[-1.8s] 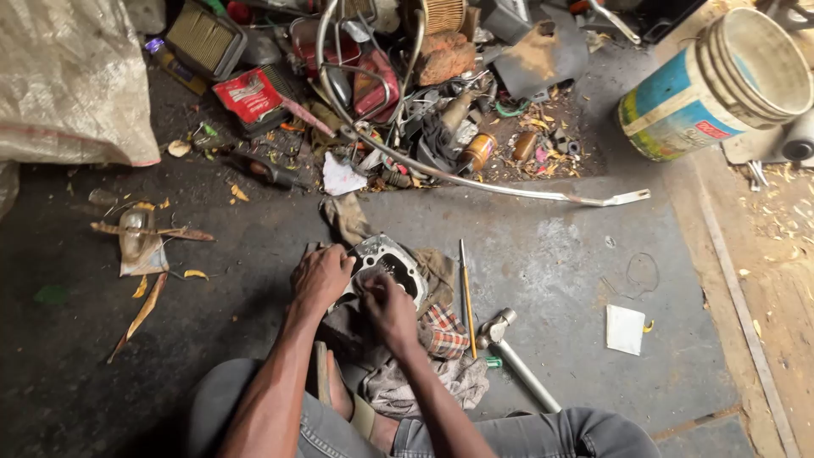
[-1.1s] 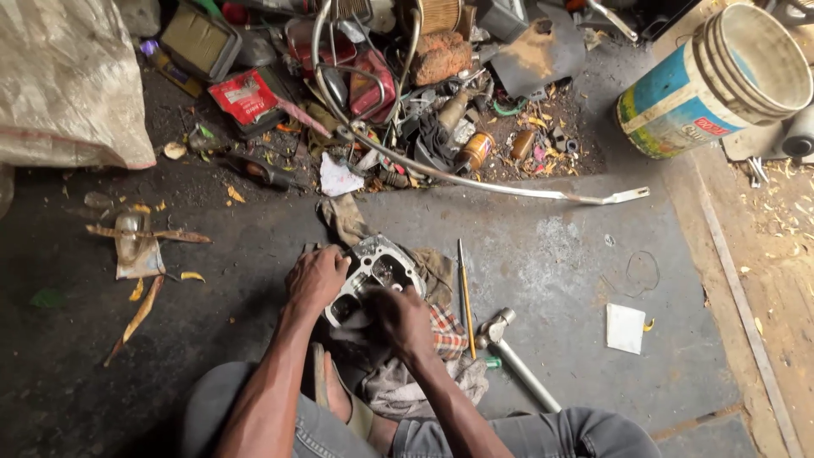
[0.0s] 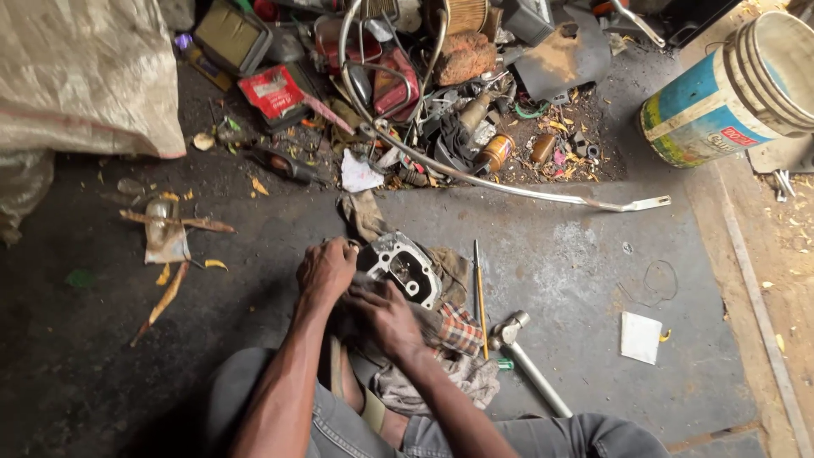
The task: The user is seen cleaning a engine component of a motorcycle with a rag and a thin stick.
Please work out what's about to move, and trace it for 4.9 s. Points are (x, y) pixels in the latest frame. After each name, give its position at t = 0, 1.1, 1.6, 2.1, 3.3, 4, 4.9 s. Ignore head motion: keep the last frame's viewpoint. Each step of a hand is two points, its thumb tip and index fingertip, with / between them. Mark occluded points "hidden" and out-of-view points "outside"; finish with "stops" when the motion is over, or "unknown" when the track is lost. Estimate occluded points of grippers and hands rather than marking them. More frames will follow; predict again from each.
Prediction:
dark grey rag: (361, 312) (358, 313) (370, 318) (382, 303) (378, 300) (382, 286) (388, 291)
left hand: (354, 248)/(347, 252) (355, 247)/(347, 251) (358, 254)/(351, 258) (357, 269)/(358, 264) stops
right hand: (377, 315)/(347, 295) (381, 329)/(357, 314) (373, 340)/(349, 310) (393, 296)/(390, 270) (384, 291)/(387, 268) (384, 306)/(372, 263) (377, 313)/(380, 272)

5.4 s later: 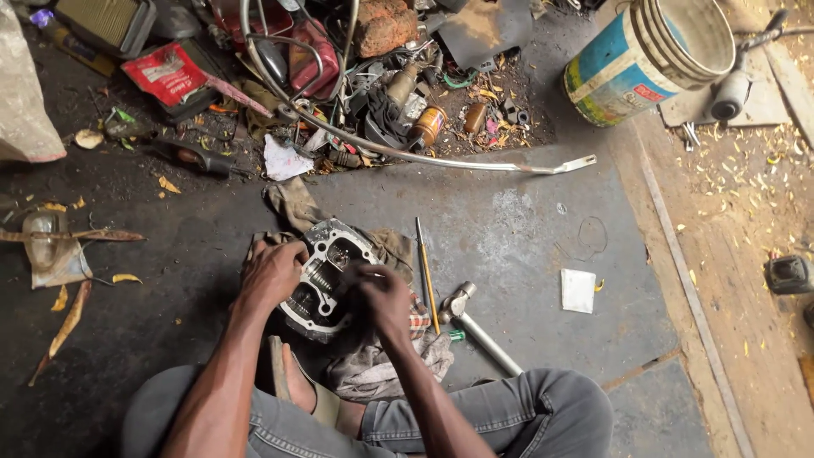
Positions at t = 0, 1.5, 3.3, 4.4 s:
metal engine cylinder head: (324, 279) hidden (324, 251) (331, 253)
dark grey rag: (360, 299) (316, 267) (322, 277) (329, 277)
right hand: (361, 285)/(361, 270) (308, 297)/(307, 269) (287, 303)/(294, 291) (330, 282)/(330, 270)

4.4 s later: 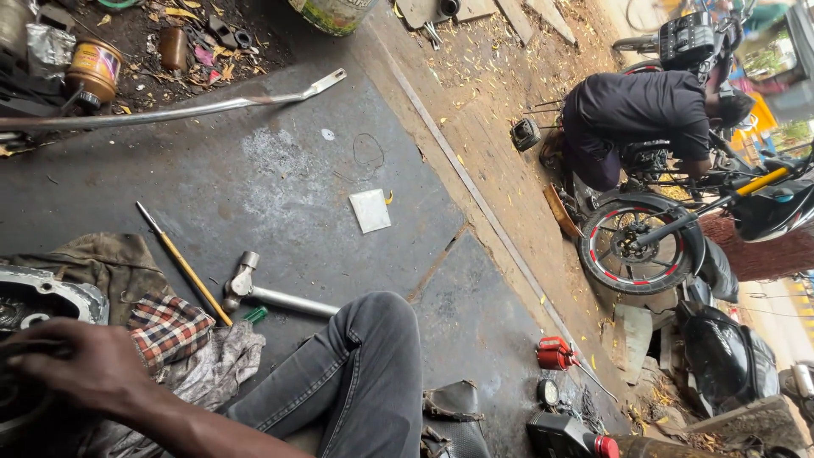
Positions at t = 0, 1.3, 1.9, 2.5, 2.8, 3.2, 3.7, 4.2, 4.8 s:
metal engine cylinder head: (38, 318) (40, 352) (77, 347) (75, 341) (71, 348) (63, 355) (67, 348) (74, 344) (76, 338)
dark grey rag: (25, 363) (164, 388) (125, 408) (25, 444) (67, 420) (115, 418) (47, 429) (65, 412) (71, 402)
left hand: (39, 368)/(29, 355) outside (11, 356)/(13, 346) (6, 354)/(16, 344) (9, 352)/(19, 350) (2, 356)/(10, 351) (6, 359)/(10, 353) (10, 353)/(11, 347) (9, 354)/(10, 344)
right hand: (27, 370)/(28, 350) (194, 360)/(186, 348) (133, 369)/(121, 344) (33, 446)/(15, 413) outside/(29, 445) (119, 408)/(126, 400) (45, 449)/(63, 416) outside/(25, 416) (74, 445)/(28, 404)

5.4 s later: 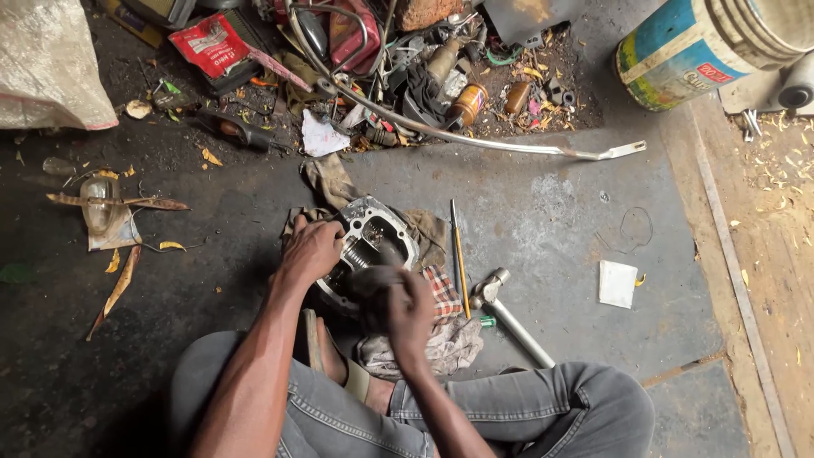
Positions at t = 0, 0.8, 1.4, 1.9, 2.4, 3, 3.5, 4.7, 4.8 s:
dark grey rag: (376, 290) (364, 285) (349, 301) (356, 302) (352, 292) (362, 282) (357, 293) (382, 305) (379, 306)
left hand: (342, 242)/(340, 236) (343, 238)/(345, 236) (345, 238)/(346, 233) (344, 238)/(345, 232) (343, 238)/(343, 234) (342, 239)/(341, 233) (345, 245)/(341, 234) (320, 260)/(327, 250) (323, 258)/(330, 247)
right hand: (394, 285)/(393, 272) (336, 311)/(336, 271) (361, 314)/(357, 283) (366, 316)/(365, 287) (347, 306)/(341, 276) (346, 310)/(347, 270) (344, 317)/(339, 278) (389, 310)/(398, 288) (386, 310)/(393, 289)

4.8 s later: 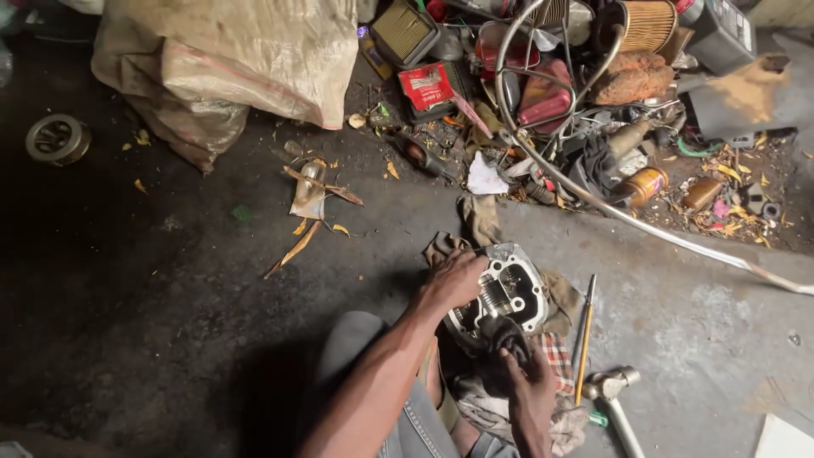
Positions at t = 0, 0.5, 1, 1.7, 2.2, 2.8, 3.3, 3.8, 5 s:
dark grey rag: (501, 349) (481, 345) (485, 331) (485, 332) (484, 330) (504, 360) (481, 324) (508, 353) (568, 385)
left hand: (464, 285)/(474, 278) (472, 284)/(479, 270) (478, 286)/(483, 266) (480, 287)/(484, 266) (480, 286)/(484, 265) (476, 282)/(480, 261) (475, 279)/(479, 261) (475, 282)/(479, 261) (485, 284)/(480, 266)
right hand: (507, 355)/(519, 340) (488, 350)/(503, 332) (465, 360)/(473, 321) (469, 364)/(477, 324) (464, 348)/(472, 315) (516, 361)/(514, 352) (461, 341)/(466, 305) (508, 355)/(508, 342) (607, 408)/(609, 410)

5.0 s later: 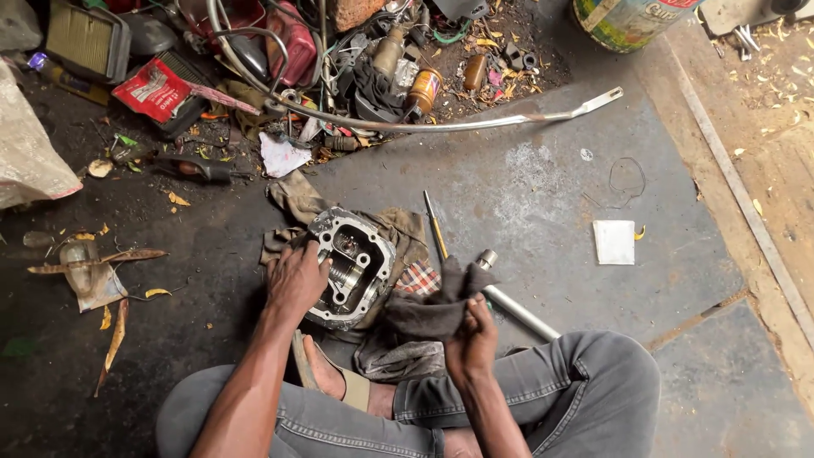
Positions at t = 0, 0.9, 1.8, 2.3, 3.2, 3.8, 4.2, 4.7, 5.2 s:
metal engine cylinder head: (346, 267) (342, 270) (340, 254) stops
dark grey rag: (436, 305) (490, 299) (392, 272) (364, 248) (354, 240) (346, 243) (342, 245) (346, 255) (353, 273)
left hand: (328, 262)/(315, 247) (331, 257)/(313, 264) (326, 257)/(320, 266) (333, 274)/(315, 259) (323, 262)/(323, 273) (325, 264)/(320, 268) stops
right hand: (472, 304)/(474, 305) (541, 294)/(522, 272) (404, 274)/(410, 244) (335, 245)/(351, 232) (343, 249)/(354, 237) (345, 257)/(353, 230) (346, 256)/(355, 239) (359, 264)/(372, 247) (352, 278)/(354, 267)

